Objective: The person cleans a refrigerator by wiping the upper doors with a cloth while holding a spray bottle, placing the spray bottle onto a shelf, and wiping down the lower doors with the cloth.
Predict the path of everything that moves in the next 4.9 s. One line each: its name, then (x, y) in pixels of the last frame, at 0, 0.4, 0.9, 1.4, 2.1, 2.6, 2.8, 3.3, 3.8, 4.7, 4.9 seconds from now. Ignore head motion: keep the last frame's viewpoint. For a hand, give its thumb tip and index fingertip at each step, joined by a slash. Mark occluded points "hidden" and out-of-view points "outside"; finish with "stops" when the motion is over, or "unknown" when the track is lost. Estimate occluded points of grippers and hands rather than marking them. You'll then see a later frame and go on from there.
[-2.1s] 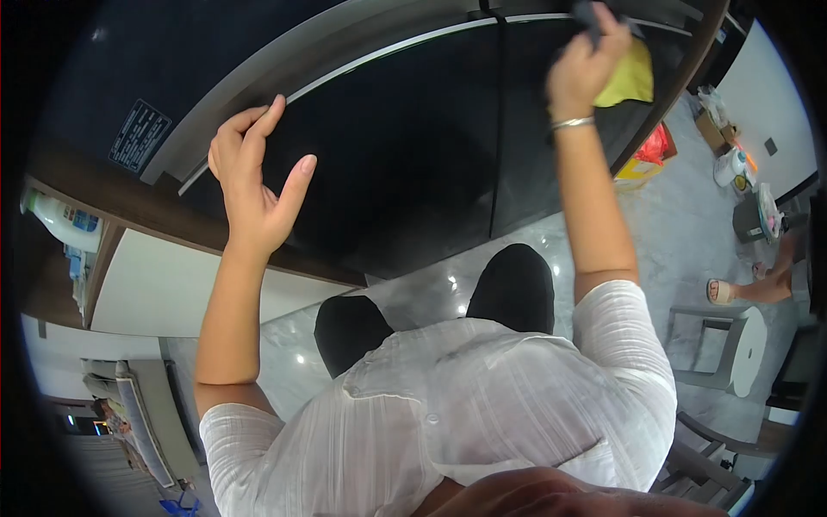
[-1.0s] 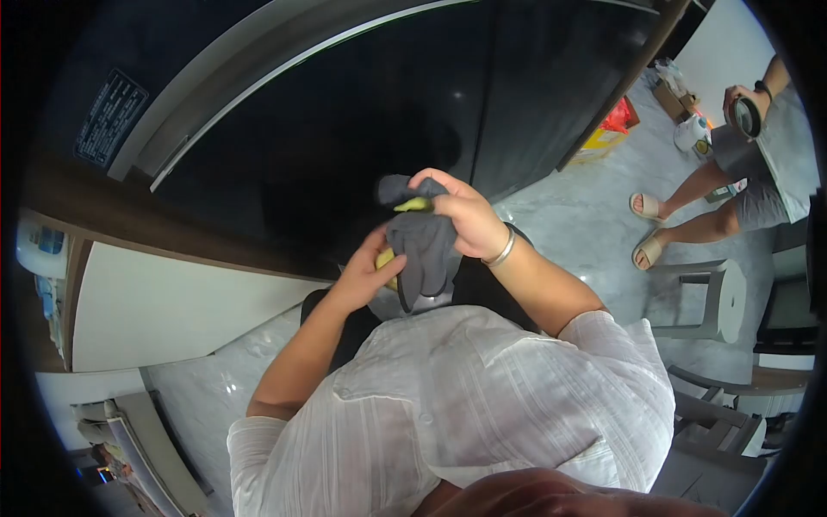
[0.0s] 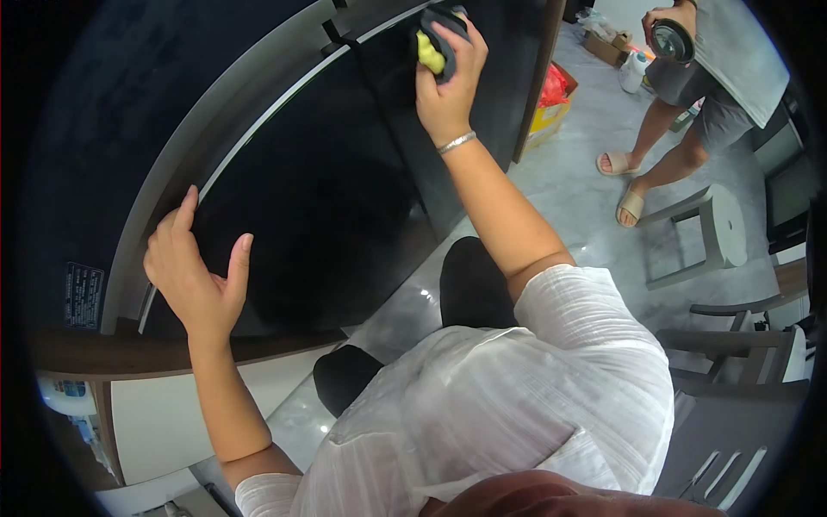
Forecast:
grey and yellow cleaning cloth: (438, 43) (449, 137) (423, 152) (421, 122) (417, 72) (526, 94) (481, 164) (442, 38) (418, 214) (278, 186) (261, 246)
left hand: (240, 232)/(194, 187) (244, 236)/(195, 189) (239, 228)/(199, 183) (245, 230)/(203, 179) (243, 231)/(199, 181) (244, 229)/(198, 177) (238, 231)/(199, 178) (244, 230)/(203, 173) (229, 251)/(189, 189) (178, 326)/(142, 309) (173, 329)/(140, 310)
right hand: (425, 60)/(440, 29) (427, 147)/(449, 122) (402, 164)/(413, 136) outside (404, 106)/(411, 66) (515, 88)/(531, 85) (484, 151)/(487, 152) (431, 21)/outside (417, 215)/(419, 187) (302, 211)/(274, 217) (280, 270)/(269, 276)

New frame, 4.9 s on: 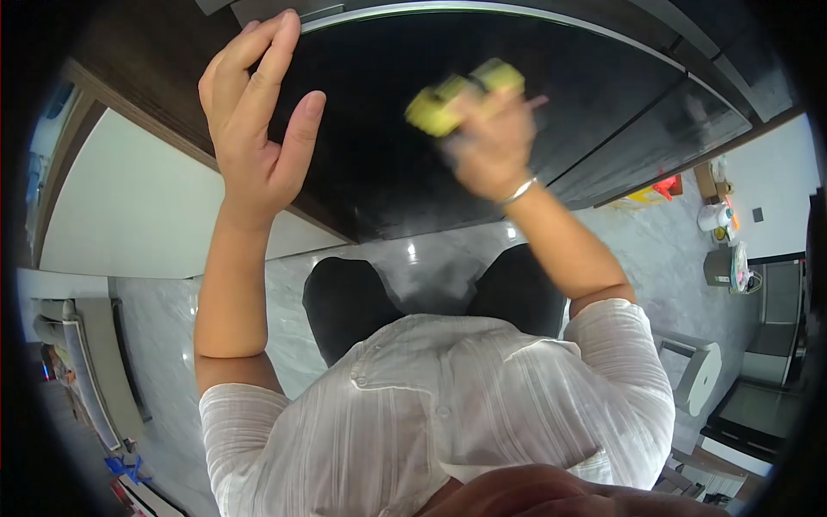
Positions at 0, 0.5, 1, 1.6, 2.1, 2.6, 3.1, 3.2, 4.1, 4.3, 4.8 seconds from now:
grey and yellow cleaning cloth: (463, 103) (526, 82) (406, 205) (395, 226) (322, 163) (411, 211) (441, 176) (443, 186) (491, 205) (525, 178) (567, 163)
left hand: (312, 88)/(297, 18) (313, 86)/(304, 20) (286, 100)/(263, 18) (230, 112)/(243, 13) (224, 109)/(234, 7) (256, 91)/(253, 3) (263, 74)/outside (263, 74)/outside (274, 64)/outside (269, 63)/(256, 4) (269, 69)/(261, 3)
right hand: (456, 142)/(445, 138) (515, 121)/(501, 110) (428, 221)/(408, 215) (411, 235)/(390, 227) (340, 201)/(330, 196) (434, 227)/(425, 225) (464, 198)/(458, 194) (462, 210)/(455, 209) (493, 196)/(494, 197) (538, 165)/(535, 156) (552, 169)/(575, 150)

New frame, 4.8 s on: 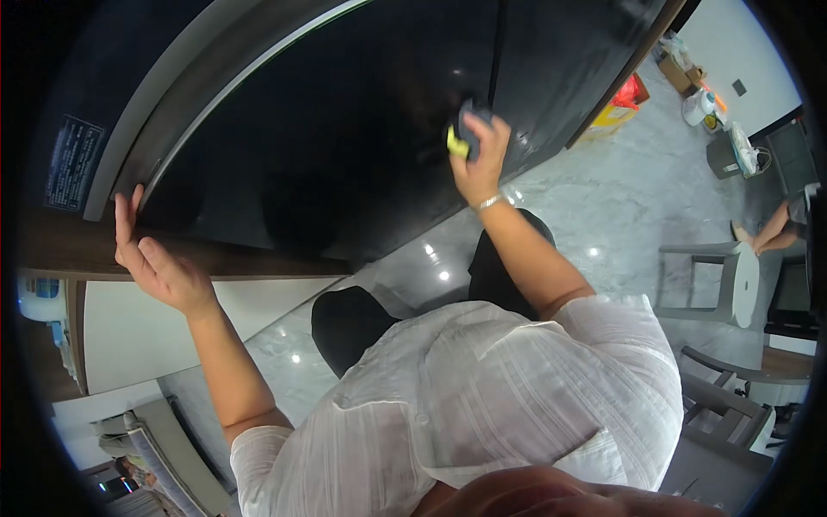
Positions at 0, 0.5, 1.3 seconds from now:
grey and yellow cleaning cloth: (467, 132) (466, 156) (451, 26)
right hand: (457, 145)/(465, 116) (461, 166)/(460, 137) (440, 60)/(434, 24)

